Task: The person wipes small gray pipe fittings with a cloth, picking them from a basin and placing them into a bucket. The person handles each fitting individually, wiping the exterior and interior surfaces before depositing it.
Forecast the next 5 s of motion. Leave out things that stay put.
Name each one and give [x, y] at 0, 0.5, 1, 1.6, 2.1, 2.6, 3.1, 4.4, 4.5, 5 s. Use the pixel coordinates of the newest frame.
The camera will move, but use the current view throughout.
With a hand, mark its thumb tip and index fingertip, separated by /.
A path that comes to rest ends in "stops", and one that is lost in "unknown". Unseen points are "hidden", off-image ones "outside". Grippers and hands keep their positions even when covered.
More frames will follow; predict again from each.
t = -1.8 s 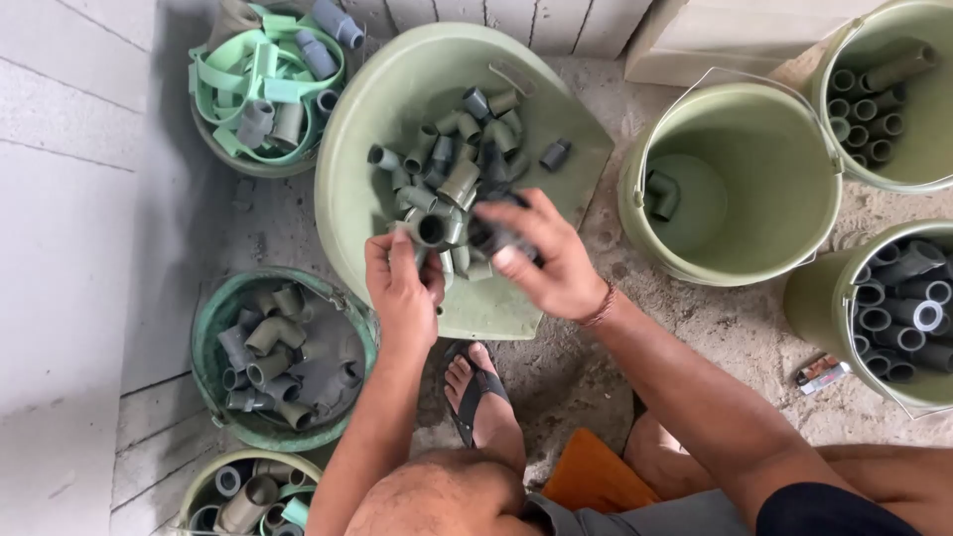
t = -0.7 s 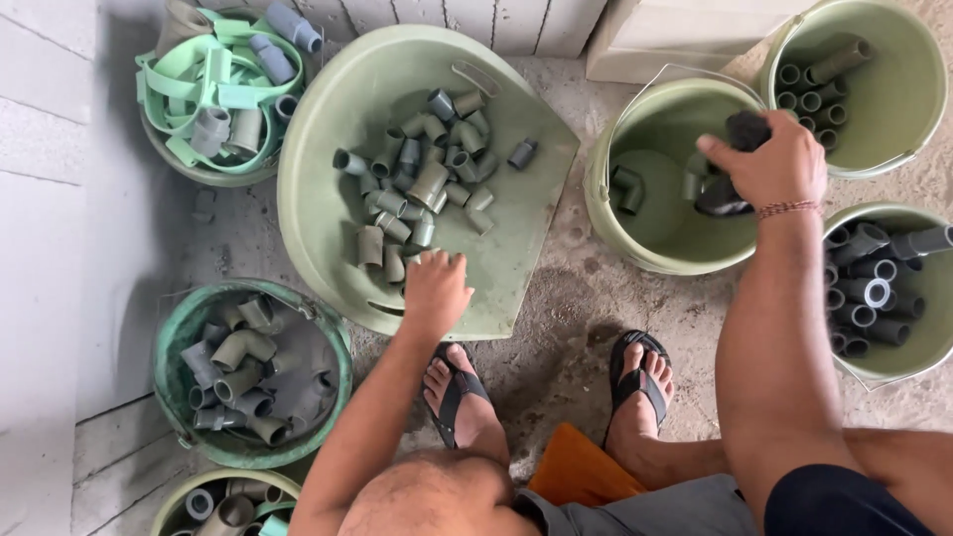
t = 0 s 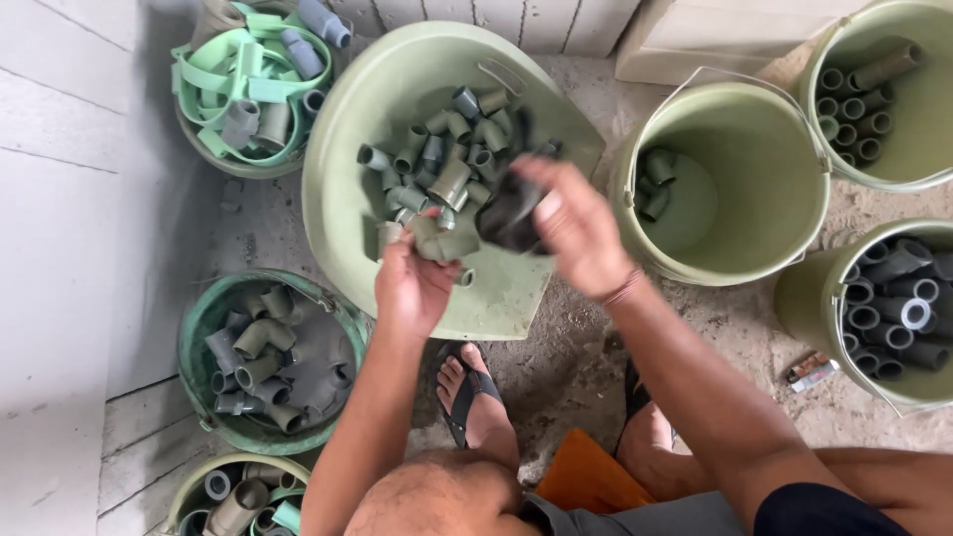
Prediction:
dark wiping cloth: [511, 211] [500, 316] [485, 312] [468, 289] [473, 246] [471, 255] [461, 250] [517, 260] [510, 238] [782, 190]
gray pipe elbow fitting: [444, 240] [473, 267] [452, 255] [422, 252] [404, 256] [428, 230] [459, 293] [446, 245] [464, 247] [739, 175]
left hand: [414, 235]/[435, 209] [481, 263]/[482, 240] [445, 247]/[454, 222] [390, 235]/[400, 211] [366, 228]/[392, 204] [434, 239]/[421, 218] [456, 259]/[463, 271] [407, 240]/[430, 214] [438, 241]/[451, 213] [489, 299]/[478, 263]
right hand: [542, 196]/[517, 166] [479, 253]/[468, 241] [480, 224]/[469, 227] [451, 262]/[454, 253] [464, 265]/[461, 235] [453, 269]/[461, 245] [461, 262]/[446, 248] [507, 225]/[492, 213] [502, 234]/[493, 189] [719, 169]/[770, 121]

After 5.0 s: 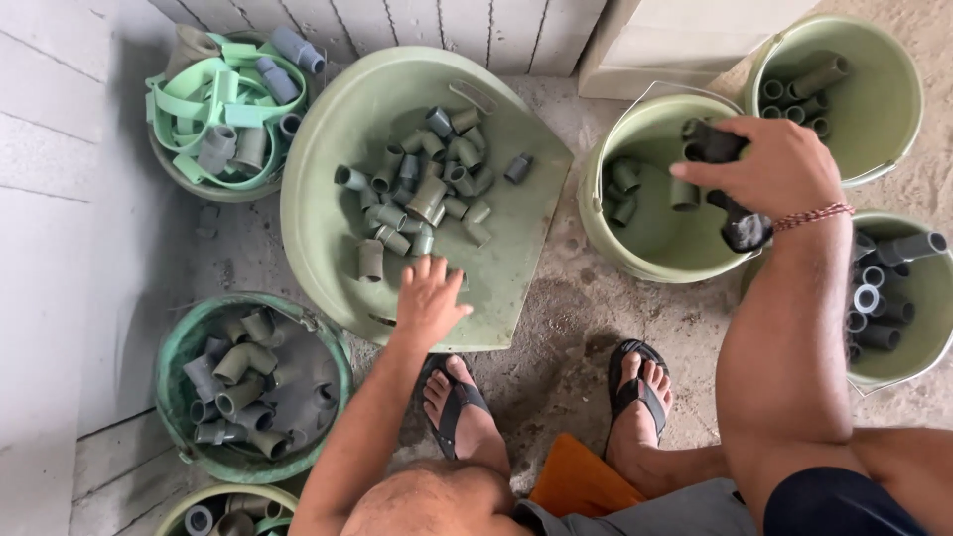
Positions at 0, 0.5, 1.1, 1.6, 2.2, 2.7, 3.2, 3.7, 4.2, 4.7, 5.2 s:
dark wiping cloth: [733, 186] [711, 110] [432, 258] [466, 274] [442, 272] [470, 279] [464, 297] [441, 245] [469, 239] [615, 238] [590, 241]
gray pipe elbow fitting: [688, 171] [649, 169] [649, 169] [649, 169] [649, 169] [649, 169] [649, 169] [649, 169] [649, 169] hidden hidden
gray pipe elbow fitting: hidden [430, 262] [403, 260] [437, 269] [420, 276] [409, 277] [424, 271] [414, 272] [437, 213] [565, 153] [510, 273]
left hand: [470, 308]/[457, 274] [439, 272]/[425, 266] [415, 273]/[402, 235] [417, 260]/[440, 256] [413, 254]/[432, 258] [366, 268]/[388, 253] [396, 265]/[411, 256] [439, 266]/[437, 279] [454, 255]/[433, 231] [564, 176]/[499, 111] [514, 264]/[487, 232]
right hand: [674, 169]/[716, 125] [701, 89]/[737, 54] [444, 280]/[429, 248] [444, 277]/[449, 251] [444, 298]/[439, 273] [464, 237]/[461, 231] [454, 271]/[464, 259] [441, 269]/[427, 251] [472, 218]/[466, 185] [569, 73]/[540, 69] [578, 267]/[584, 195]

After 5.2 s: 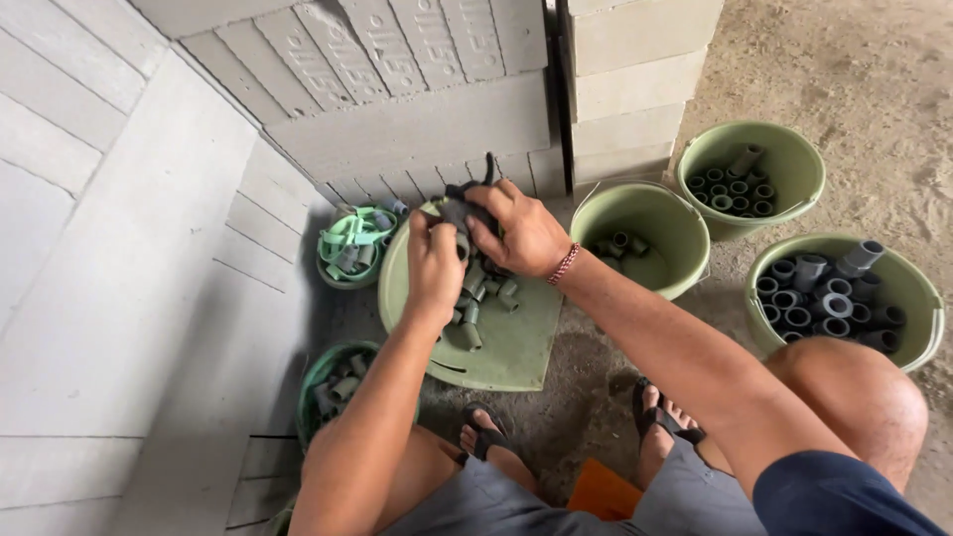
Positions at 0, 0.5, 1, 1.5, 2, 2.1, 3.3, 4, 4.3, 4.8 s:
dark wiping cloth: [469, 208] [507, 183] [497, 279] [501, 270] [584, 250] [630, 245] [556, 226] [563, 229] [541, 229] [546, 236]
gray pipe elbow fitting: [454, 238] [432, 200] [453, 216] [451, 212] [535, 212] [598, 226] hidden hidden hidden hidden
long gray pipe fitting: [471, 333] [471, 333] [471, 333] [471, 333] [471, 333] [471, 333] [473, 305] [458, 325] [461, 326] [467, 329]
left hand: [448, 227]/[446, 226] [408, 207]/[413, 198] [447, 225]/[431, 206] [455, 230]/[432, 193] [521, 232]/[482, 179] [488, 246]/[471, 219] [470, 320]/[465, 303] [471, 346]/[469, 338] [483, 340]/[474, 333] [522, 298]/[506, 285]
right hand: [468, 220]/[460, 191] [496, 172]/[503, 145] [475, 211]/[473, 215] [469, 210]/[475, 227] [545, 213]/[560, 226] [581, 210]/[623, 233] [532, 218]/[540, 196] [543, 230]/[550, 206] [528, 228]/[534, 209] [534, 234]/[544, 202]

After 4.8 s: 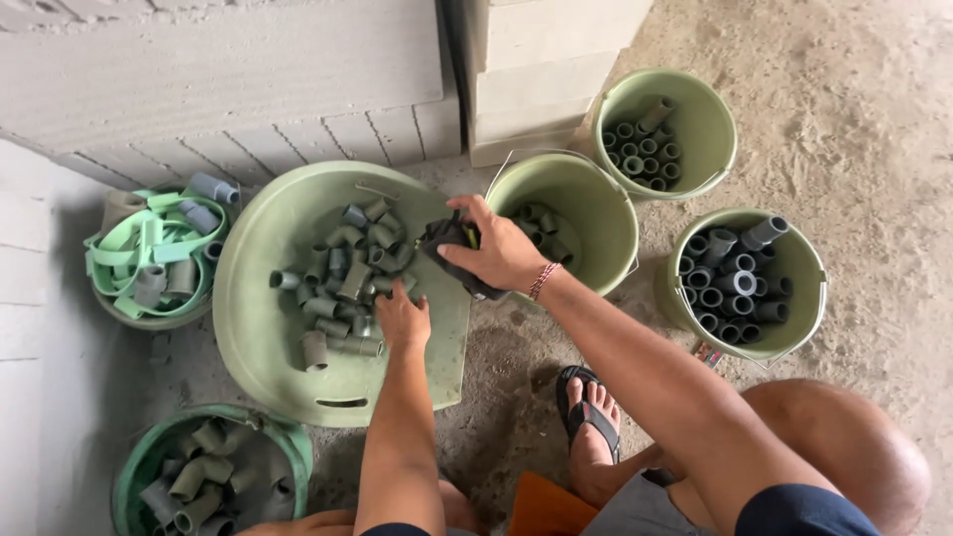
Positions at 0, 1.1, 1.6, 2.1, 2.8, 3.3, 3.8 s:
dark wiping cloth: [459, 253] [556, 310] [598, 292] [592, 260] [562, 279] [604, 274] [565, 233]
gray pipe elbow fitting: [405, 286] [500, 295] [554, 293] [527, 251] [508, 251] [525, 246] [576, 247]
left hand: [422, 298]/[399, 283] [522, 277]/[516, 277] [588, 280]/[568, 284] [515, 222]/[548, 243] [516, 253]/[498, 233] [501, 251]/[506, 243] [544, 267]/[588, 269]
right hand: [443, 253]/[450, 203] [518, 210]/[526, 198] [593, 228]/[582, 198] [570, 324]/[594, 248] [554, 255]/[558, 237] [632, 184]/[604, 192] [561, 276]/[602, 272]

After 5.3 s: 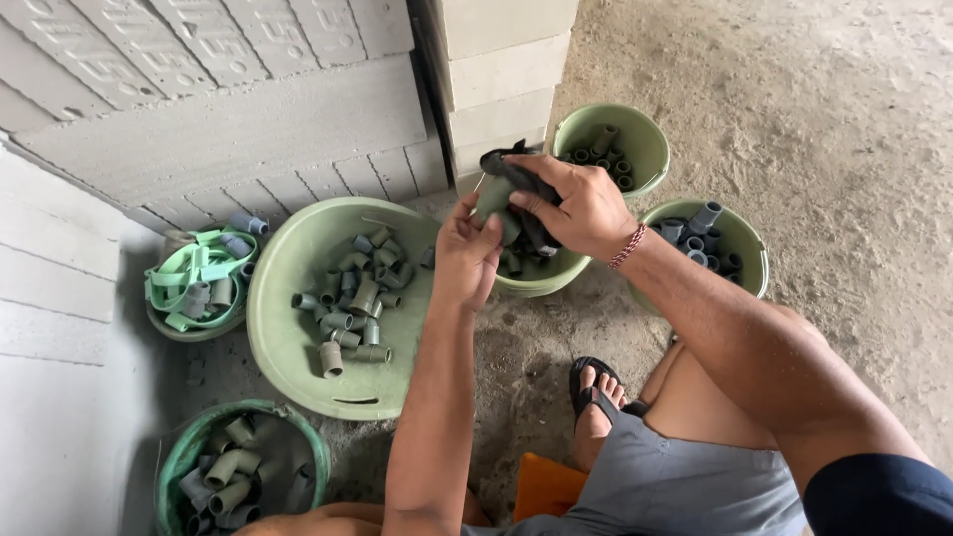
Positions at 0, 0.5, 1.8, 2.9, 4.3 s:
dark wiping cloth: [527, 194] [533, 232] [503, 218] [512, 181] [523, 263]
gray-green double elbow fitting: hidden hidden hidden [435, 217] [489, 233]
left hand: [491, 216]/[484, 202] [510, 219]/[495, 188] [392, 287]/[375, 279] [411, 208]/[410, 215] [456, 216]/[474, 219]
right hand: [513, 197]/[509, 160] [508, 190]/[514, 204] [514, 238]/[486, 202] [510, 180]/[492, 147] [490, 191]/[485, 205]

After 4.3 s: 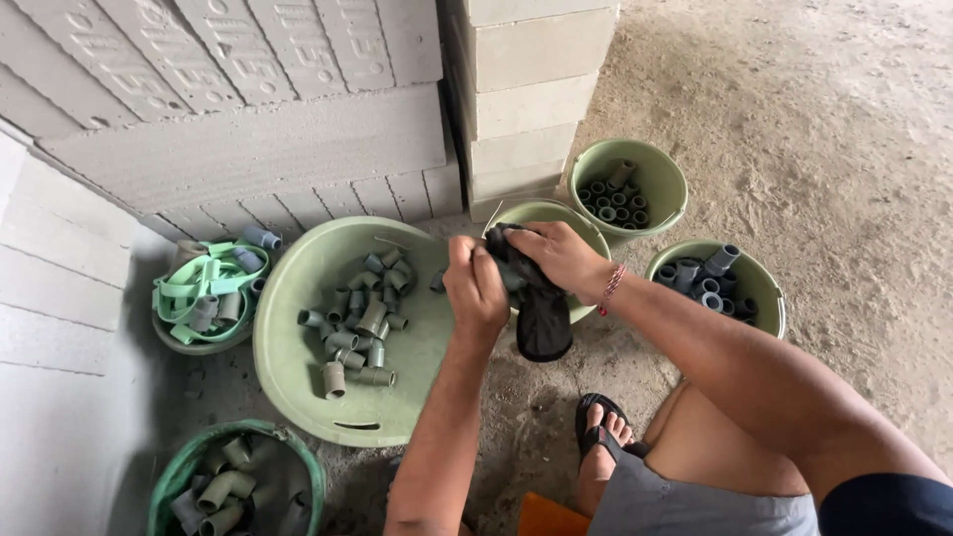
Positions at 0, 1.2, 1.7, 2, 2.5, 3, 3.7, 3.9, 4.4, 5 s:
dark wiping cloth: [538, 305] [562, 236] [562, 244] [559, 244] [547, 247] [554, 269] [531, 243] [552, 278] [526, 253] [545, 255]
gray-green double elbow fitting: [505, 272] [530, 239] [531, 256] [530, 255] [518, 239] [525, 252] [505, 241] [512, 237] [468, 239] [517, 225]
right hand: [510, 230]/[502, 243] [554, 205]/[570, 208] [536, 227]/[551, 220] [532, 226]/[549, 222] [534, 253]/[533, 218] [532, 246]/[536, 248] [528, 245]/[533, 229] [531, 213]/[529, 231] [507, 253]/[509, 232] [532, 232]/[531, 227]

